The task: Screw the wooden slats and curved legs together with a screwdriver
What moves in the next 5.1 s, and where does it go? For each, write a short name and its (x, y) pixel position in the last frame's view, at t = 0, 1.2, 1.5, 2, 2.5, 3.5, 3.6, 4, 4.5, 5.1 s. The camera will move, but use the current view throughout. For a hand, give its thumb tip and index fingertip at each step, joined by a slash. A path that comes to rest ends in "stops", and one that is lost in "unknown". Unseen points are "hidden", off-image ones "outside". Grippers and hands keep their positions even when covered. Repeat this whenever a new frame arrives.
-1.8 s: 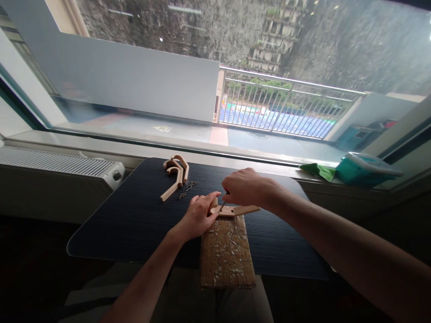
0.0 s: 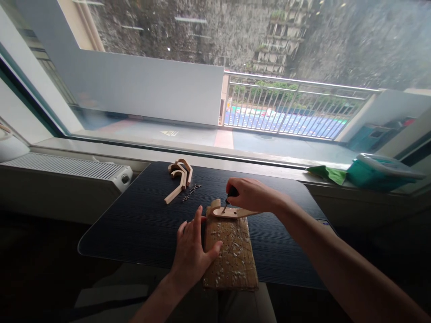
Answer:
black-handled screwdriver: (231, 194) (236, 176) stops
metal screw: (224, 212) (231, 192) stops
left hand: (216, 241)/(202, 207) (232, 186)/(231, 190) (232, 185)/(230, 189) (233, 188)/(230, 189) (233, 187)/(231, 188) (234, 186)/(232, 190) stops
right hand: (231, 199)/(230, 196) (236, 177)/(234, 176) (233, 177)/(228, 170) (235, 171)/(229, 167) stops

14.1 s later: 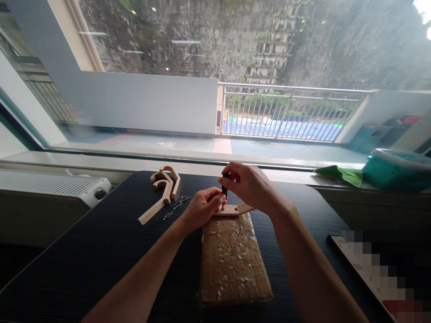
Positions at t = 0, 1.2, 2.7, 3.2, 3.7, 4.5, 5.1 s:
black-handled screwdriver: (225, 187) (225, 186) (221, 192) (219, 193) (234, 189) (229, 201) (227, 196)
metal screw: (223, 208) (223, 208) (219, 208) (219, 207) (223, 216) stops
left hand: (225, 195)/(225, 202) (225, 195)/(225, 202) (221, 214)/(219, 207) (220, 213)/(218, 207) (221, 224)/(223, 215) stops
right hand: (222, 180)/(223, 179) (226, 181)/(219, 175) (226, 188)/(226, 194) (223, 191)/(221, 192) (232, 188)/(233, 193) (230, 200)/(231, 206) (226, 201)/(228, 197)

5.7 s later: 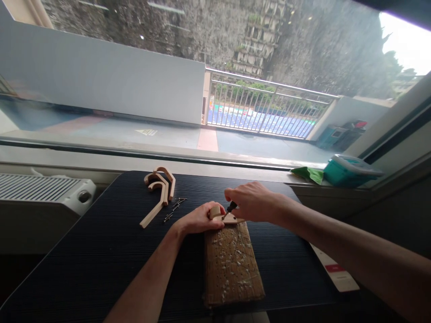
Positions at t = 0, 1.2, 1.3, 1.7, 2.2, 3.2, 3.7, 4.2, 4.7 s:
right hand: (234, 208)/(232, 205) (226, 205)/(237, 206) (226, 207)/(234, 204) (225, 203)/(227, 203) (234, 207)/(230, 205) (231, 205)/(235, 208) (232, 205)/(228, 204) (224, 199)/(231, 201) (223, 199)/(229, 202)

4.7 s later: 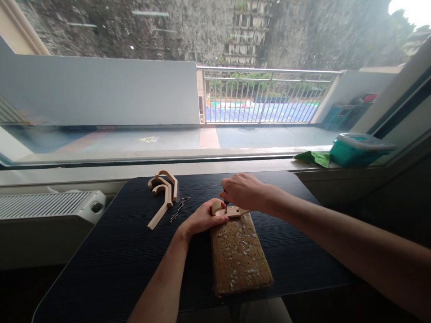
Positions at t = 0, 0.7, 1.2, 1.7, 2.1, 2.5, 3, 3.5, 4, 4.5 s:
black-handled screwdriver: (226, 201) (229, 200) (228, 201) (230, 199) (230, 201) (228, 200) (234, 193) stops
right hand: (221, 194)/(229, 195) (224, 194)/(234, 197) (230, 197)/(232, 197) (230, 198)/(230, 198) (224, 192)/(234, 195) (229, 198)/(230, 196) (230, 186)/(243, 193) (238, 195)/(236, 194) stops

